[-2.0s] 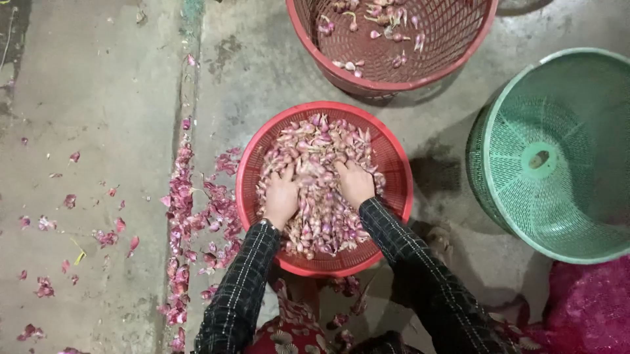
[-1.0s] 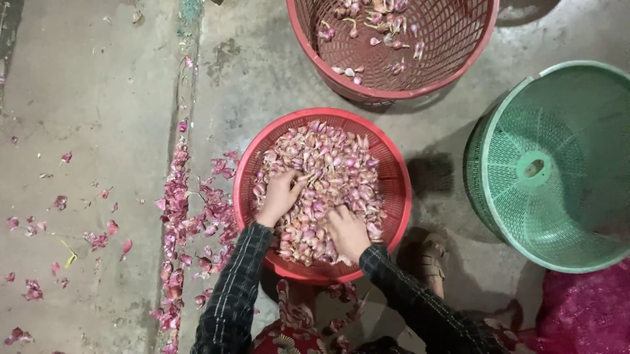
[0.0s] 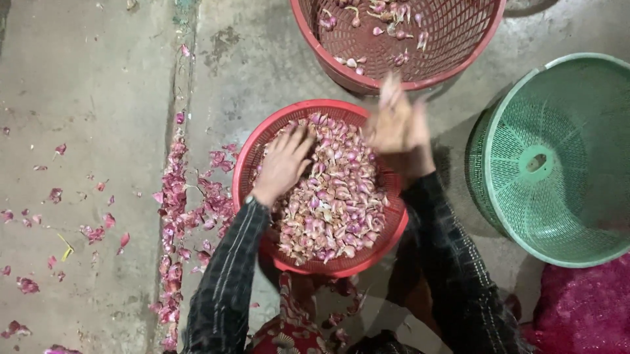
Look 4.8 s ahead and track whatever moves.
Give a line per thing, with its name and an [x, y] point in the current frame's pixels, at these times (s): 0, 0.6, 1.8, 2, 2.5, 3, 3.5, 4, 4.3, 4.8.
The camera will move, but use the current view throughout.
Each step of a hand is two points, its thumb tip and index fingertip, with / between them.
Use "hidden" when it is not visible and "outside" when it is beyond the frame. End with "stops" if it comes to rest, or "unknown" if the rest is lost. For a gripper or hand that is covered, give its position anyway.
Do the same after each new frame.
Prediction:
slender pink shallot with stem: hidden hidden hidden hidden [331, 208] [375, 143] hidden hidden hidden hidden
left hand: [310, 158]/[314, 135] [313, 257]/[316, 229] [313, 212]/[311, 203] [307, 207]/[308, 195] [324, 213]/[324, 216] [311, 255]/[308, 231] [305, 189]/[318, 175] [294, 179]/[294, 181] [302, 211]/[305, 200] [285, 213]/[285, 196]
right hand: [429, 87]/[388, 76] [331, 261]/[323, 230] [360, 151]/[361, 157] [358, 173]/[356, 174] [335, 206]/[332, 203] [378, 157]/[374, 146] [336, 203]/[333, 182] [335, 169]/[350, 175] [343, 202]/[341, 194] [341, 216]/[342, 213]

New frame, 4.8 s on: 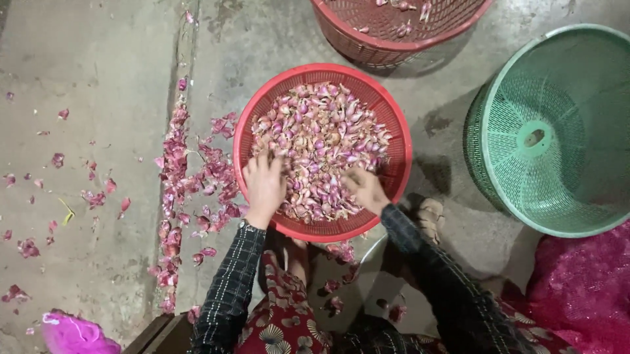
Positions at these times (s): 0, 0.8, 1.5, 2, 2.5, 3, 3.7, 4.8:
left hand: [284, 178]/[284, 160] [319, 95]/[318, 69] [350, 190]/[349, 189] [305, 174]/[295, 157] [315, 201]/[314, 198] [307, 146]/[304, 141] [321, 197]/[318, 184] [220, 192]/[208, 174]
right hand: [341, 182]/[342, 179] [362, 246]/[358, 234] [354, 224]/[352, 211] [369, 125]/[362, 123] [312, 181]/[309, 165] [345, 137]/[353, 144] [324, 211]/[325, 178] [418, 145]/[408, 148]

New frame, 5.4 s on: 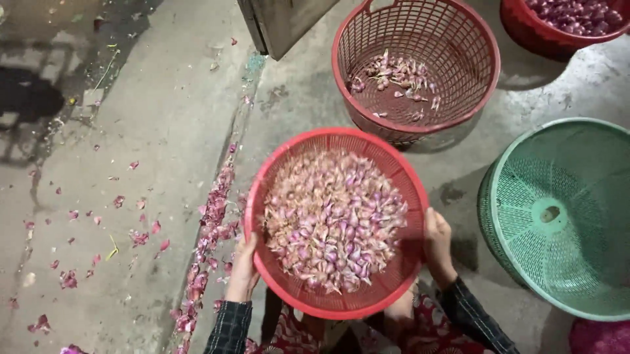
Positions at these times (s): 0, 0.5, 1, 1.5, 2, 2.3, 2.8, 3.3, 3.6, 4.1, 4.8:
round red plastic colander of shallots: [337, 222] [336, 227] [339, 220] [346, 218] [337, 251] [337, 210] [357, 245] [354, 251] [358, 244] stops
left hand: [252, 233]/[256, 227] [243, 226]/[258, 230] [245, 234]/[247, 223] [226, 266]/[235, 248] [247, 253]/[258, 246] [235, 249]/[242, 234] [257, 264]/[268, 243] [266, 262]/[273, 251] [281, 246]/[270, 227] [328, 301]/[329, 270] [317, 249]/[317, 266]
right hand: [432, 210]/[420, 219] [425, 215]/[412, 222] [429, 227]/[421, 212] [462, 233]/[451, 227] [429, 239]/[422, 241] [440, 234]/[428, 229] [452, 248]/[446, 249] [429, 247]/[419, 254] [409, 236]/[421, 220] [360, 289]/[352, 275] [380, 234]/[377, 227]

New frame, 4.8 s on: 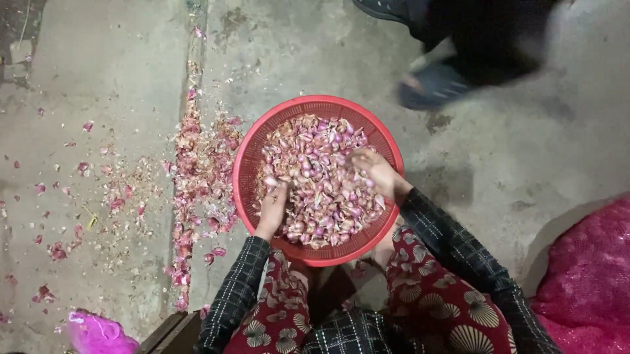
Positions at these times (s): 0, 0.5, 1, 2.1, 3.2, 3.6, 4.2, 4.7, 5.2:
left hand: [290, 188]/[295, 202] [284, 194]/[291, 189] [321, 205]/[319, 201] [320, 165]/[318, 145] [285, 199]/[283, 193] [307, 196]/[298, 183] [329, 208]/[327, 193] [325, 208]/[324, 202] [334, 212]/[330, 201]
right hand: [349, 163]/[347, 155] [357, 163]/[352, 159] [326, 207]/[324, 197] [320, 237]/[311, 204] [352, 164]/[347, 161] [341, 188]/[337, 163] [329, 205]/[331, 193] [344, 196]/[338, 190] [339, 198]/[331, 188]

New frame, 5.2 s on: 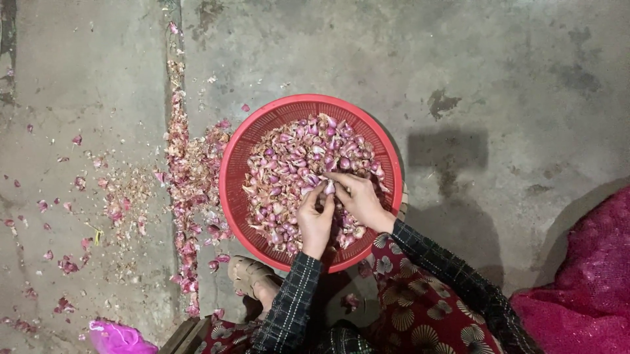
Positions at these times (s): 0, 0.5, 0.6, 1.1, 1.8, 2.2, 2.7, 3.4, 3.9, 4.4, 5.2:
pale purple shallot: [329, 187] [326, 196] [331, 197] [323, 198] [314, 194] hidden hidden hidden hidden hidden hidden
left hand: [333, 199]/[328, 188] [323, 198]/[323, 193] [329, 200]/[326, 195] [322, 202]/[321, 193] [314, 194]/[314, 187] [308, 192]/[317, 173] [297, 169]/[286, 174] [336, 179]/[333, 172] [328, 162]/[318, 143] [327, 237]/[325, 223] [321, 173]/[310, 173]
right hand: [336, 186]/[325, 176] [331, 206]/[332, 196] [334, 207]/[335, 198] [338, 190]/[339, 183] [353, 168]/[351, 165] [342, 187]/[337, 182] [355, 167]/[346, 164] [351, 165]/[348, 165] unknown

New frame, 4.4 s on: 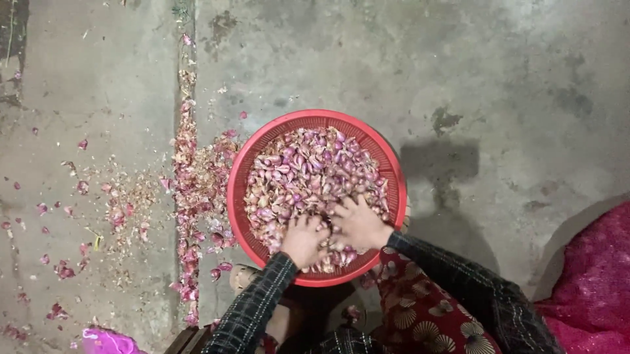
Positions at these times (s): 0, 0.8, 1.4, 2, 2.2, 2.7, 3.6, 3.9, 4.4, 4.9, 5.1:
left hand: [324, 246]/[323, 233] [320, 182]/[309, 182] [345, 198]/[343, 178] [340, 252]/[340, 232] [323, 267]/[327, 242] [308, 186]/[316, 168] [317, 210]/[319, 203] [320, 209]/[319, 202] [322, 204]/[318, 196] [354, 225]/[345, 200] [336, 227]/[352, 206]
right hand: [334, 236]/[339, 221] [346, 200]/[344, 184] [359, 181]/[362, 177] [347, 253]/[340, 215] [350, 258]/[334, 226] [333, 213]/[343, 211] [349, 179]/[351, 184] [352, 176]/[356, 181] [343, 197]/[339, 196] [357, 197]/[348, 190] [367, 190]/[362, 184]

